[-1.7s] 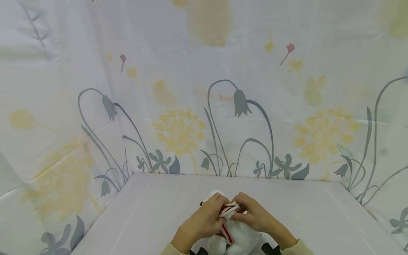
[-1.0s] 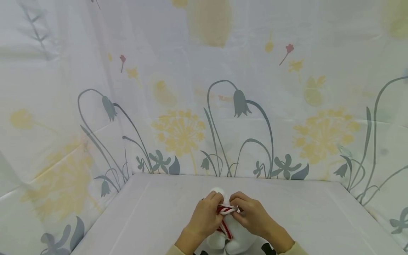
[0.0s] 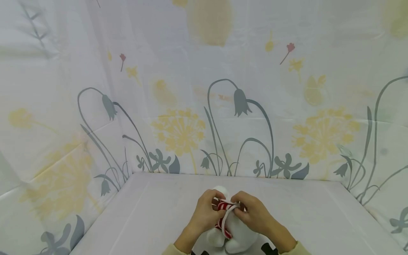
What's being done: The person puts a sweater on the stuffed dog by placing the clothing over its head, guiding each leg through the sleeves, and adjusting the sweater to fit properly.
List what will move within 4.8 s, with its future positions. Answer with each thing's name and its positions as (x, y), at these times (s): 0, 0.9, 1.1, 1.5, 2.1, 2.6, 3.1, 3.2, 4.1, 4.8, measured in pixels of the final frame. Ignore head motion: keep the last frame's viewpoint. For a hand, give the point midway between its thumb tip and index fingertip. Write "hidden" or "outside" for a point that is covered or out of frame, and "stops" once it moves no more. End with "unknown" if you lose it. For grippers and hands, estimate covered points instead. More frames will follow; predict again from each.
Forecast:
white stuffed dog: (233, 225) (234, 224) (234, 224) (234, 224) (239, 223) (240, 222) (241, 222) (241, 217) (228, 213) (232, 210)
red and white striped sweater: (224, 211) (227, 212) (228, 213) (229, 214) (232, 211) (236, 214) (236, 215) (237, 211) (228, 204) (233, 200)
left hand: (226, 204) (227, 203) (227, 204) (231, 206) (230, 205) (232, 209) (234, 210) (233, 209) (227, 201) (227, 201)
right hand: (234, 206) (235, 201) (233, 204) (237, 206) (240, 199) (242, 198) (243, 198) (244, 195) (234, 204) (239, 199)

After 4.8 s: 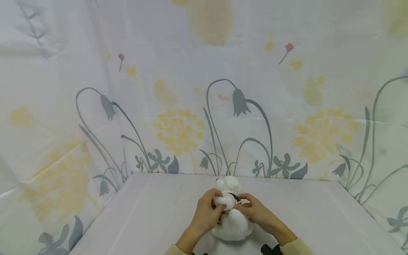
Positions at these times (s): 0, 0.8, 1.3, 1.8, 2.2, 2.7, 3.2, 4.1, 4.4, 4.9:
white stuffed dog: (231, 210) (226, 201) (225, 201) (224, 196) (219, 196) (212, 196) (215, 195) (222, 197) stops
red and white striped sweater: (232, 200) (226, 196) (223, 197) (222, 193) (218, 197) (212, 198) (215, 196) (223, 203) stops
left hand: (225, 201) (220, 201) (219, 200) (222, 200) (217, 200) (207, 204) (210, 203) (215, 214) (215, 215) (218, 203)
right hand: (238, 199) (233, 200) (232, 201) (229, 202) (223, 208) (219, 209) (225, 203) (235, 214) (235, 216) (230, 208)

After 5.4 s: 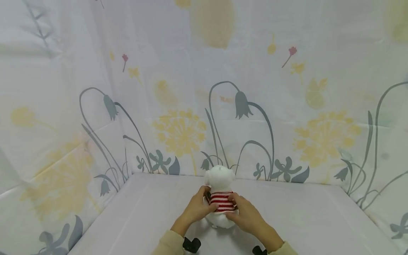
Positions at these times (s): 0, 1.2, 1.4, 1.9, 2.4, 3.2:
red and white striped sweater: (222, 203) (225, 207) (226, 206) (237, 205) (235, 203) (234, 212)
left hand: (216, 196) (211, 189) (211, 191) (225, 200) (214, 184) (221, 192)
right hand: (228, 205) (229, 206) (231, 205) (242, 198) (230, 193) (237, 188)

